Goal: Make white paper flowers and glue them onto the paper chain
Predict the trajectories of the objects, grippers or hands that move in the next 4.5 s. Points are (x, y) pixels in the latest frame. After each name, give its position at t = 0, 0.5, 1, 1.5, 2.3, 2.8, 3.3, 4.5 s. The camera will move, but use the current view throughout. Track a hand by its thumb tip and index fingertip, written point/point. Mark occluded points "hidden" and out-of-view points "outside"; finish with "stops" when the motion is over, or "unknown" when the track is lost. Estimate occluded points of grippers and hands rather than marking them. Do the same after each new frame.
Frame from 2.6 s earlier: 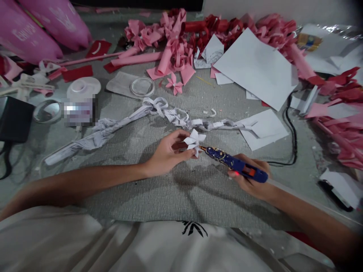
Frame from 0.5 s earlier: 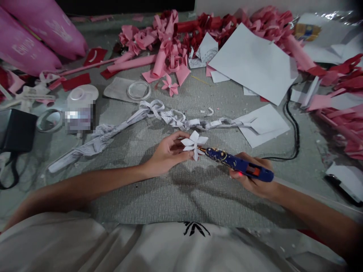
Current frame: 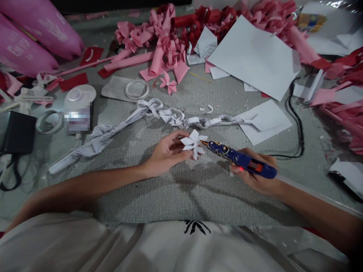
right hand: (230, 166)/(230, 160) (229, 169)/(227, 162) (230, 170)/(228, 163) (229, 168)/(231, 168) (232, 167)/(234, 165) stops

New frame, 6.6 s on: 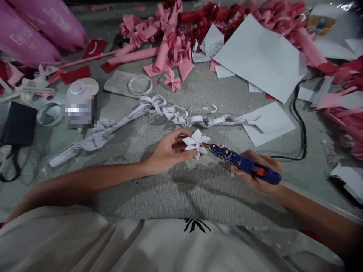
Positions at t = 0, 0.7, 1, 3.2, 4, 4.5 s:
blue hot glue gun: (244, 163) (244, 173) (255, 161) (244, 174) (248, 171) (250, 169)
white paper flower: (196, 143) (197, 143) (209, 137) (198, 141) stops
right hand: (233, 167)/(236, 164) (236, 174)/(231, 161) (240, 163)/(243, 156) (233, 177)/(230, 165) unknown

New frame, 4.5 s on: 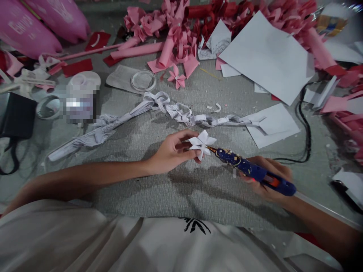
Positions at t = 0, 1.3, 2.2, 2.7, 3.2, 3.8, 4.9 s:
blue hot glue gun: (254, 171) hidden (237, 169) stops
white paper flower: (202, 143) (199, 140) (246, 165) (254, 161) (253, 162) (257, 166) (266, 159)
left hand: (204, 154)/(202, 141) (200, 149)/(199, 138) (257, 182)/(243, 163) (261, 189)/(238, 156) (271, 184)/(247, 167) (274, 189)/(251, 171) (264, 183)/(245, 169)

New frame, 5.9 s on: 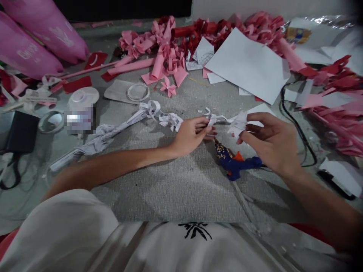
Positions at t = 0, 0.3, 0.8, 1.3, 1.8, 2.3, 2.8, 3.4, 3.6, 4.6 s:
white paper flower: (237, 125) (230, 127) (223, 128) (224, 129) (229, 118) (224, 124) (220, 127) (216, 129) (219, 127) (224, 128)
white paper chain: (150, 110) (152, 109) (151, 110) (151, 109) (153, 109) (152, 109) (152, 109) (152, 110) (153, 110) (159, 110)
left hand: (217, 126)/(215, 126) (215, 125)/(218, 120) (214, 130)/(222, 123) (214, 138)/(225, 125) (212, 132)/(231, 116) (216, 138)/(225, 119) (213, 135)/(222, 123) (211, 132)/(219, 129) (215, 130)/(219, 125) (219, 128)/(218, 121)
right hand: (239, 133)/(243, 122) (232, 136)/(234, 125) (225, 138)/(226, 127) (224, 139)/(224, 125) (229, 130)/(228, 117) (226, 132)/(223, 123) (221, 136)/(224, 124) (217, 140)/(219, 131) (227, 139)/(237, 124) (230, 135)/(226, 129)

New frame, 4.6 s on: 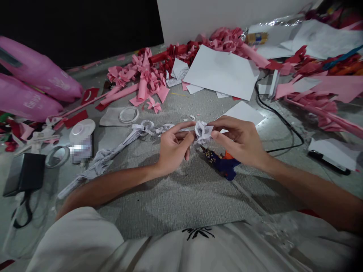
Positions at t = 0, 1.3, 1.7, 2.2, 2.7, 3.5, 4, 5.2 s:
left hand: (198, 133)/(198, 127) (201, 143)/(199, 125) (199, 143)/(196, 122) (192, 137)/(196, 124) (198, 143)/(201, 127) (203, 151)/(206, 126) (203, 149)/(207, 127) (191, 121)/(191, 111)
right hand: (208, 137)/(204, 133) (206, 140)/(203, 138) (204, 141)/(202, 137) (213, 140)/(215, 135) (207, 143)/(202, 135) (207, 137)/(206, 134) (206, 134)/(207, 131) (213, 131)/(209, 125)

